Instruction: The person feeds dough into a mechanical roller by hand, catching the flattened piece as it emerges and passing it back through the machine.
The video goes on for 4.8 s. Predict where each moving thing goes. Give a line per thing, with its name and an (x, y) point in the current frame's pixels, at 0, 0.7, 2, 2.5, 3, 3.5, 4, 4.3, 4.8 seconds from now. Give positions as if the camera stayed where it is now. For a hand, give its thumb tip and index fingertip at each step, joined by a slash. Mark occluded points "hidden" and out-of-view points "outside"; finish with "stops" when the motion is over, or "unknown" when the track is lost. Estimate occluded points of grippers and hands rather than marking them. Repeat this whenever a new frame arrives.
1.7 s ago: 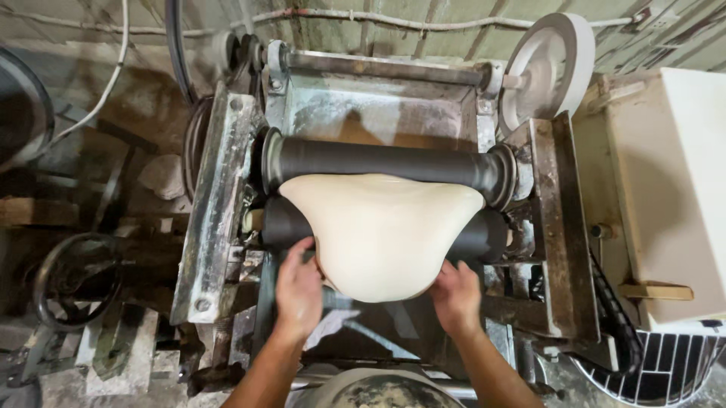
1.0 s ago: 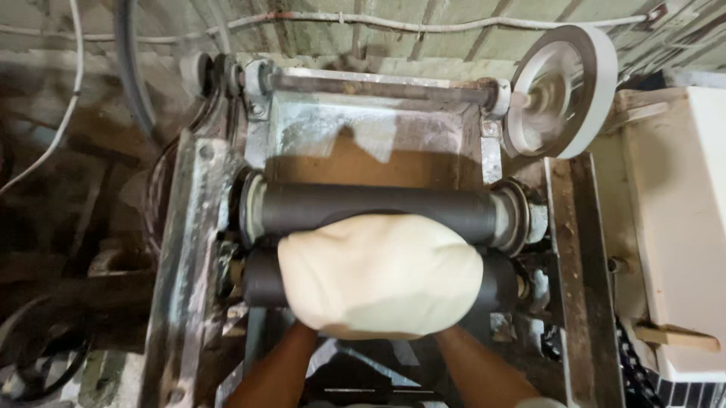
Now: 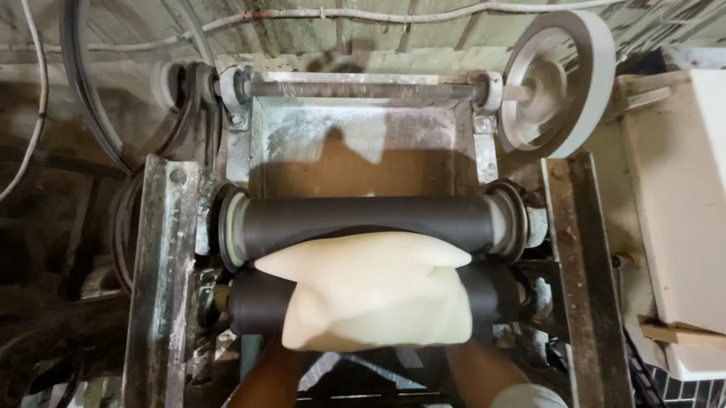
large piece of white dough: (374, 289) (369, 308) (366, 294) (378, 287) (371, 307) (369, 282) (366, 291) (364, 308) (375, 284)
left hand: (311, 289)/(321, 286) (263, 347)/(304, 313) (251, 363)/(280, 333) (318, 269)/(335, 265) (274, 344)/(318, 318) (298, 312)/(311, 308) (311, 320)/(335, 304) (261, 353)/(301, 323) (318, 292)/(330, 293)
right hand: (417, 280)/(408, 273) (487, 331)/(434, 319) (493, 336)/(461, 330) (414, 277)/(400, 276) (460, 326)/(419, 315) (428, 291)/(414, 289) (416, 308)/(396, 297) (483, 333)/(442, 322) (426, 266)/(408, 268)

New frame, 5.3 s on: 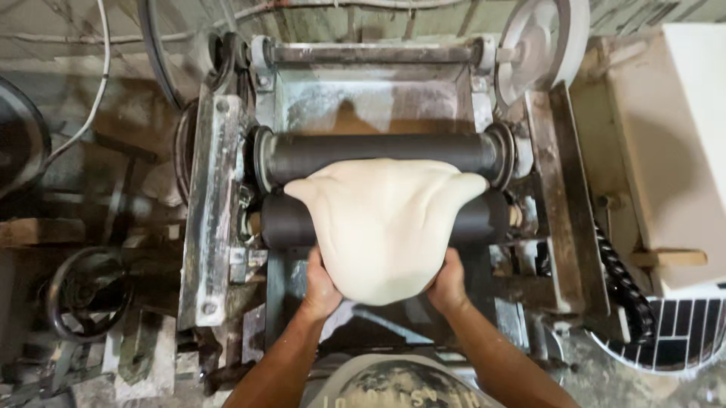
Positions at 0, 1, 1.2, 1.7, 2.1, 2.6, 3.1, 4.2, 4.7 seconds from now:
left hand: (326, 245)/(349, 236) (324, 238)/(345, 228) (297, 242)/(336, 230) (321, 252)/(336, 259) (334, 232)/(352, 227) (275, 265)/(295, 242) (327, 200)/(343, 198) (333, 212)/(350, 211) (315, 243)/(341, 233)
right hand: (444, 242)/(421, 241) (431, 237)/(412, 234) (460, 241)/(424, 239) (434, 243)/(422, 246) (422, 236)/(408, 235) (480, 258)/(450, 251) (419, 212)/(408, 210) (424, 219)/(411, 217) (436, 239)/(419, 240)

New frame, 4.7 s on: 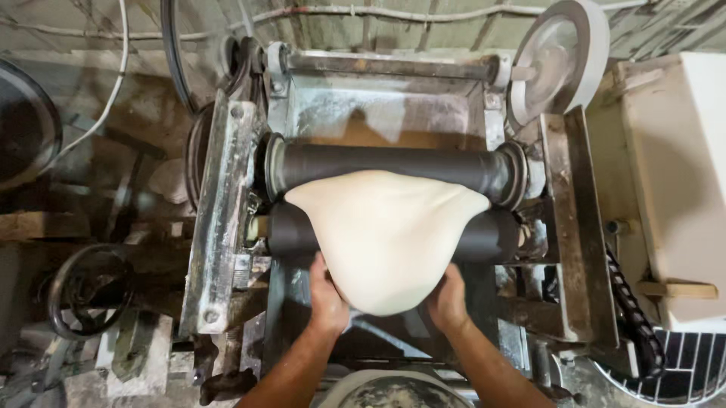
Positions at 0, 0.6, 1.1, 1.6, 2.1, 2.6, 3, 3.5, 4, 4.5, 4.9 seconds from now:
large piece of white dough: (385, 236) (388, 248) (387, 238) (381, 243) (383, 241) (379, 238) (385, 249) (379, 247) (379, 249) (380, 245) (367, 244)
left hand: (322, 256)/(348, 248) (323, 238)/(337, 239) (315, 256)/(333, 248) (308, 268)/(319, 268) (333, 238)/(350, 231) (284, 271)/(299, 253) (339, 219)/(357, 223) (299, 261)/(339, 254) (317, 254)/(329, 259) (349, 262)/(357, 257) (352, 254)/(359, 247)
right hand: (443, 260)/(426, 259) (434, 239)/(423, 240) (451, 259)/(424, 252) (453, 275)/(435, 275) (428, 246)/(409, 242) (481, 281)/(457, 275) (428, 226)/(412, 225) (464, 264)/(428, 261) (440, 255)/(424, 257) (415, 262)/(399, 259) (401, 260)/(387, 254)

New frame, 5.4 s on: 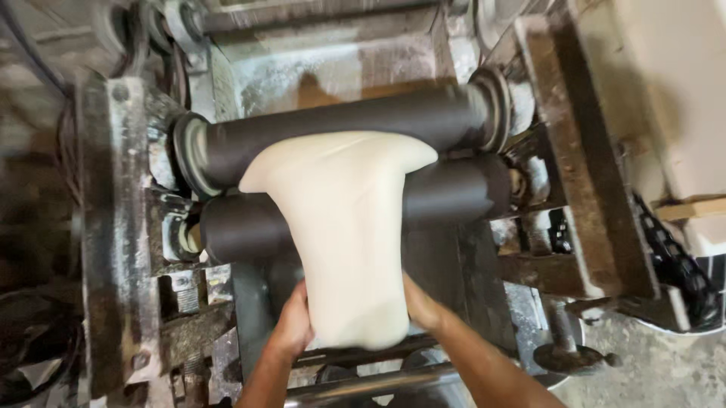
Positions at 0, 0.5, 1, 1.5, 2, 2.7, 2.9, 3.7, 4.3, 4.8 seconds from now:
large piece of white dough: (346, 232) (341, 216) (341, 209) (352, 204) (363, 250) (367, 226) (372, 236) (355, 293) (364, 217) (364, 231)
left hand: (311, 274)/(334, 267) (299, 266)/(314, 246) (298, 254)/(311, 238) (346, 255)/(341, 238) (325, 266)/(359, 258) (369, 272)/(349, 250) (376, 265)/(355, 246) (356, 313)/(335, 274) (398, 128)/(376, 124) (324, 228)/(319, 231)
right hand: (386, 262)/(363, 256) (382, 272)/(380, 243) (385, 271)/(371, 240) (371, 256)/(374, 233) (400, 270)/(370, 268) (375, 275)/(374, 255) (377, 280)/(375, 264) (387, 344)/(378, 332) (435, 228)/(423, 218) (420, 201)/(413, 196)

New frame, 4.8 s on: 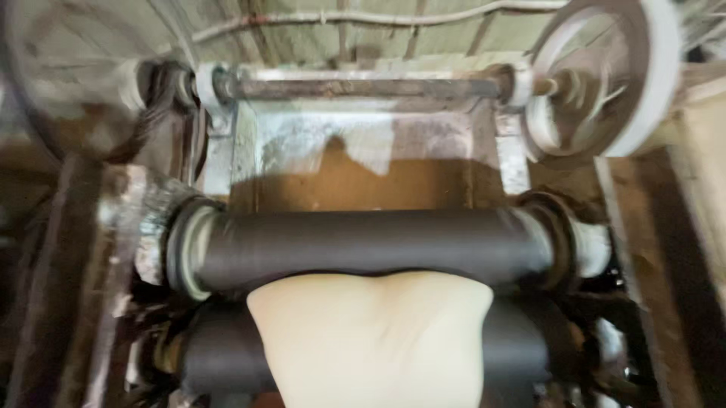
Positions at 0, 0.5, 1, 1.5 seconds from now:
large piece of white dough: (372, 340) (389, 342) (388, 341) outside
left hand: (327, 327)/(321, 327) (348, 241)/(340, 234) (345, 288)/(335, 269) outside
right hand: (441, 319)/(433, 308) (409, 313)/(406, 305) (430, 374)/(424, 356) outside

